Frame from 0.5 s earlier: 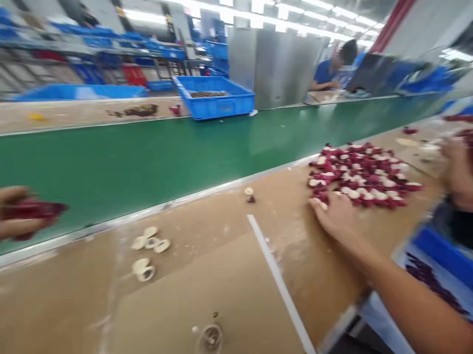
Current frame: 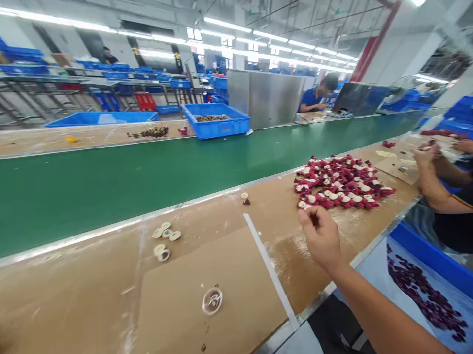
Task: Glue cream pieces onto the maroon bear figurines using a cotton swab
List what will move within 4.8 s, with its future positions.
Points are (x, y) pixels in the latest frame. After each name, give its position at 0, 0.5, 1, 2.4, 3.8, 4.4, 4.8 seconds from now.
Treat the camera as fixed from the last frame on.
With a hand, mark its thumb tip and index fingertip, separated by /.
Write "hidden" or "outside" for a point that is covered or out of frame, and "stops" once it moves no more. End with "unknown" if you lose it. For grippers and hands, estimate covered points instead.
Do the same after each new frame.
cotton swab: (209, 295) (211, 306) (216, 308) outside (221, 295) outside outside
right hand: (292, 211)/(293, 217) (204, 304)/(210, 309) (222, 305)/(217, 309) outside (226, 293)/(222, 294) outside outside

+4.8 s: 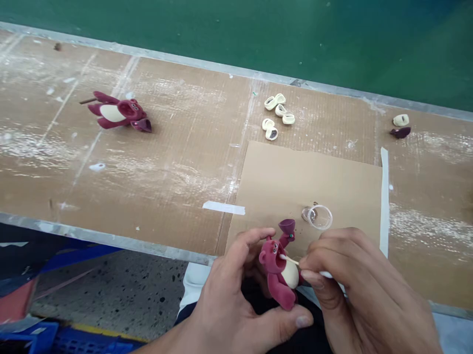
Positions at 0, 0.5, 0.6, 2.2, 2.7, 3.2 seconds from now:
maroon bear figurine: (283, 270) (277, 262) (277, 260) (290, 272) (292, 278) (291, 289)
cotton swab: (305, 266) (301, 257) (304, 259) (321, 256) (322, 258) (335, 275)
left hand: (307, 321)/(279, 235) (301, 298)/(273, 229) (298, 295)/(272, 227) (274, 239)/(312, 248) (270, 248)/(309, 246) (305, 330)/(291, 236)
right hand: (312, 273)/(303, 282) (310, 258)/(297, 266) (311, 259)/(299, 270) (327, 258)/(320, 258) (323, 257)/(319, 260) (329, 259)/(330, 280)

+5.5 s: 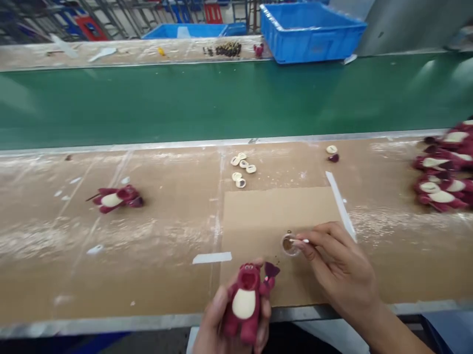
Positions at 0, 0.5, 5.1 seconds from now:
maroon bear figurine: (245, 300) (260, 299) hidden
cotton swab: (299, 241) (309, 289) (297, 235)
cream muzzle piece: (241, 183) (241, 183) (352, 209)
left hand: (232, 280)/(261, 270) (238, 281)/(269, 262) unknown
right hand: (304, 242)/(298, 241) (304, 280)/(301, 284) (343, 210)/(347, 204)

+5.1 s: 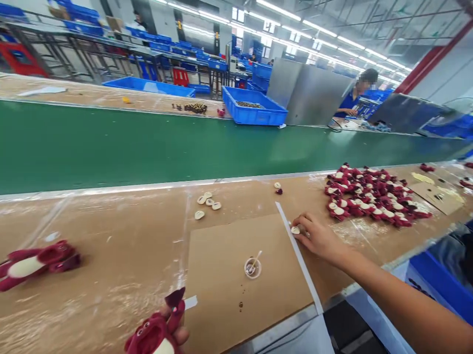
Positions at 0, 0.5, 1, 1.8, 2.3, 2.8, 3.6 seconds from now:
maroon bear figurine: hidden hidden (284, 352) outside outside outside outside
cream muzzle piece: (296, 230) (312, 240) (311, 245) (296, 344) (289, 349) outside (270, 347)
right hand: (292, 232)/(294, 228) (315, 244)/(312, 241) (310, 245)/(310, 247) (324, 334)/(304, 337) (318, 351)/(291, 346) outside/(282, 311) outside/(271, 303)

